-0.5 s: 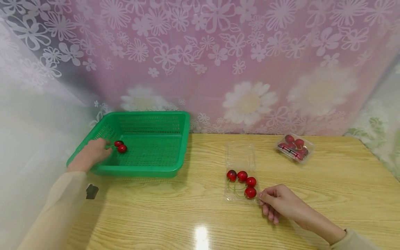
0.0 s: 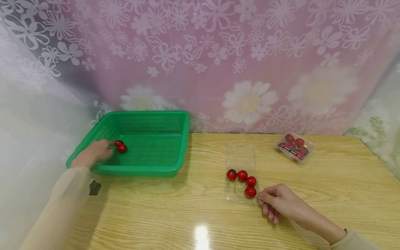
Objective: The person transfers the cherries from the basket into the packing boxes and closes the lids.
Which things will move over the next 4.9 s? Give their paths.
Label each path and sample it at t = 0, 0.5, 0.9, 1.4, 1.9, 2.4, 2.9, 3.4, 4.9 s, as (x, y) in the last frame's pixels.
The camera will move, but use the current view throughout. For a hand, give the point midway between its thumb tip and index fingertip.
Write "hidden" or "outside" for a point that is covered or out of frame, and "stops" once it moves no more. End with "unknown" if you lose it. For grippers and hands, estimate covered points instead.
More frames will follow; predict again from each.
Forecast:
pair of red cherries on a stem: (121, 147) (120, 147) (118, 150) (118, 155) (124, 151) (125, 155) (129, 152) (136, 146) (178, 155)
left hand: (118, 146) (117, 151) (111, 151) (111, 150) (115, 151) (123, 151) (124, 149) (130, 143) (173, 148)

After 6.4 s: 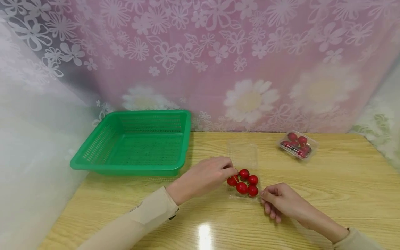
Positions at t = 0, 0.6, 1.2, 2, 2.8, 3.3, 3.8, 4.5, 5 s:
left hand: (235, 175) (246, 178) (252, 178) (239, 176) (231, 202) stops
right hand: (264, 199) (264, 199) (264, 198) (264, 198) (267, 193) (264, 150) (256, 142) (263, 141) (263, 151)

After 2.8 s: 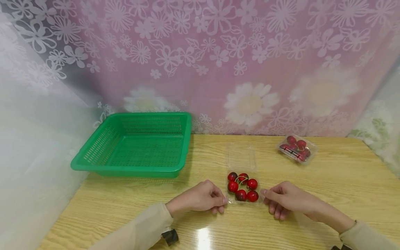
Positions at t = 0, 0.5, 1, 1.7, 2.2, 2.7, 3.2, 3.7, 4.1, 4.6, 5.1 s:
left hand: (230, 204) (230, 204) (231, 205) (231, 204) (232, 205) (231, 199) (231, 193) (230, 198) stops
right hand: (266, 195) (263, 152) (256, 145) (263, 143) (263, 154) (258, 168) (256, 181) (265, 183) (265, 201) stops

